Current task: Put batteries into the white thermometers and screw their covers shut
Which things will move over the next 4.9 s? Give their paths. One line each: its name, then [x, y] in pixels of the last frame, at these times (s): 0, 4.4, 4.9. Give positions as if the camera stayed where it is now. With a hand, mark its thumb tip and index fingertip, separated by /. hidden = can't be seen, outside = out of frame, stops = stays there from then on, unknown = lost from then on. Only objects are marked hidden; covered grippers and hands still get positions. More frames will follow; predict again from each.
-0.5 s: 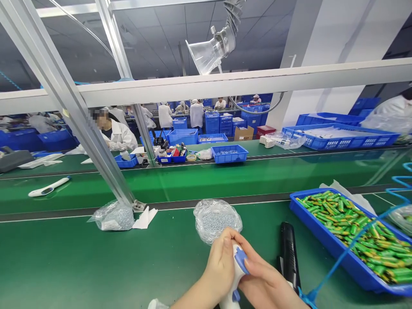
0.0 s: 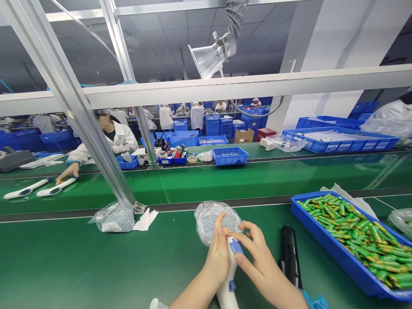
white thermometer: [229, 275] [309, 174] [309, 174]

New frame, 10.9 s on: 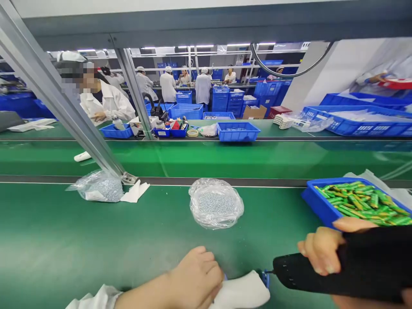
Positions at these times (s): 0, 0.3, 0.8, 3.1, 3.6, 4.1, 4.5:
black electric screwdriver: hidden [341, 241] [323, 248] hidden hidden hidden [331, 220]
white thermometer: [82, 156] [82, 156] [82, 156] [82, 156] [171, 158] [233, 246] [235, 245]
left hand: [219, 284]/[217, 287] [218, 285]/[216, 288] [217, 284]/[217, 289] [164, 158]/[155, 151] [163, 168]/[164, 163] [225, 266]/[230, 246] [231, 265]/[238, 245]

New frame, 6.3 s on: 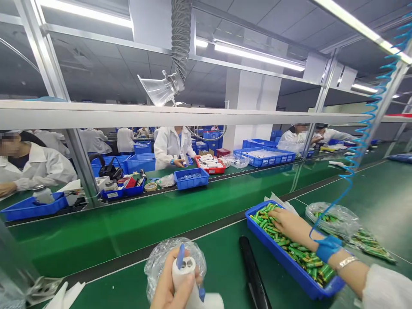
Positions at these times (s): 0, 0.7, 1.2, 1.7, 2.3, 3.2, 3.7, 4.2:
white thermometer: hidden hidden [183, 307] outside outside outside outside outside
pair of green batteries: hidden hidden [217, 256] [200, 270] [166, 288] [180, 288] hidden hidden
right hand: [271, 227]/[256, 225] [275, 220]/[270, 223] [219, 252]/[215, 247] [200, 271]/[191, 272] [199, 293]/[167, 296] [180, 274]/[182, 286] [189, 279]/[174, 263] [178, 293]/[177, 255]

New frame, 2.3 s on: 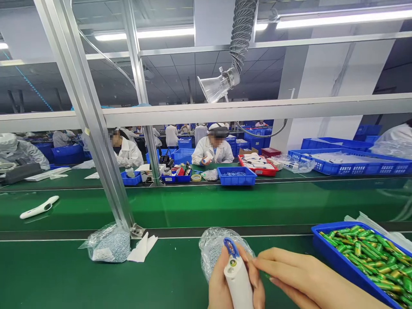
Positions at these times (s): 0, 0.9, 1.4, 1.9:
white thermometer: [238, 283] [244, 284] [247, 285] [240, 289]
pair of green batteries: [232, 264] [250, 268] hidden hidden
right hand: [271, 280]/[244, 268] [249, 256]/[252, 267] [251, 265]/[230, 247] [240, 273]/[230, 242]

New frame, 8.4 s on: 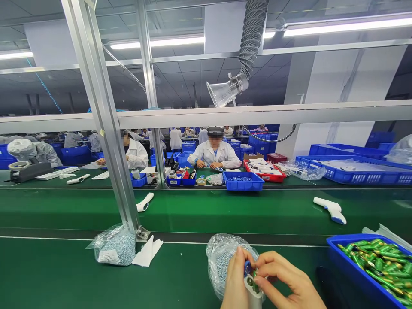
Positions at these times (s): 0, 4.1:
white thermometer: [254, 292] [259, 213]
left hand: [238, 245]/[253, 267] [204, 215]/[200, 203]

